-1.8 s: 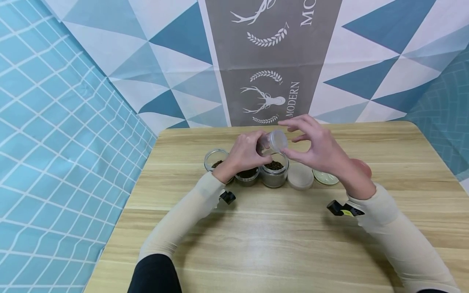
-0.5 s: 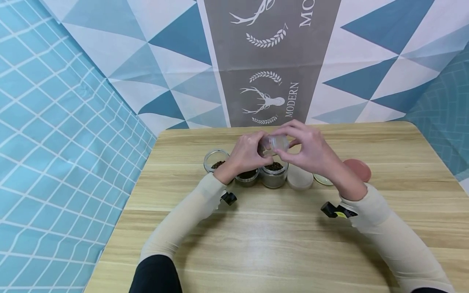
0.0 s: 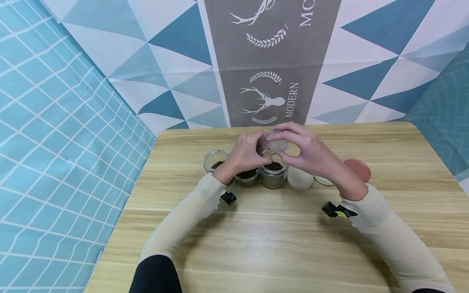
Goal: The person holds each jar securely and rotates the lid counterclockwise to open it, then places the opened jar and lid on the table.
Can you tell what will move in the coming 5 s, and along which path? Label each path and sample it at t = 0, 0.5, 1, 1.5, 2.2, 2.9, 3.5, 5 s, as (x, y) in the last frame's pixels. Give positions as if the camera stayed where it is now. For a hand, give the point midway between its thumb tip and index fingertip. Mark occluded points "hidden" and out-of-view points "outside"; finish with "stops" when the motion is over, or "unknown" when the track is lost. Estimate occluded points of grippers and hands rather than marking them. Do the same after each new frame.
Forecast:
small translucent lid: (278, 142) (278, 142) (277, 141) (280, 142) (279, 144) (278, 144) (279, 144) (346, 151)
right hand: (271, 146) (276, 143) (277, 128) (270, 138) (270, 143) (272, 147) (275, 147) (332, 150)

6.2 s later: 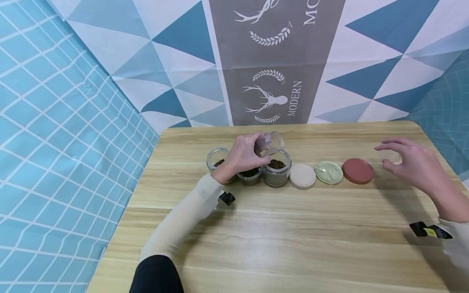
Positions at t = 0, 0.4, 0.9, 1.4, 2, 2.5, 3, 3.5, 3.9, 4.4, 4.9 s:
small clear jar of coffee beans: (268, 144) (269, 144) (269, 144) (268, 143) (269, 143) (269, 138) (254, 133) (231, 132) (213, 134) (198, 134) (188, 134)
small translucent lid: (390, 156) (386, 158) (382, 163) (379, 166) stops
left hand: (264, 149) (265, 149) (265, 149) (266, 147) (268, 147) (268, 143) (256, 138) (233, 136) (217, 136) (201, 133) (189, 127)
right hand: (381, 156) (378, 159) (376, 166) (374, 171) stops

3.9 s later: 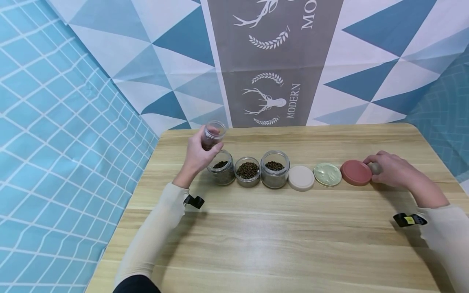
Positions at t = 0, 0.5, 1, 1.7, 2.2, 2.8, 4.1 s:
small clear jar of coffee beans: (213, 136) (197, 135) (188, 136) (193, 147) (193, 153) (194, 157) (198, 161)
left hand: (216, 138) (201, 134) (189, 129) (195, 142) (197, 151) (198, 157) (200, 162)

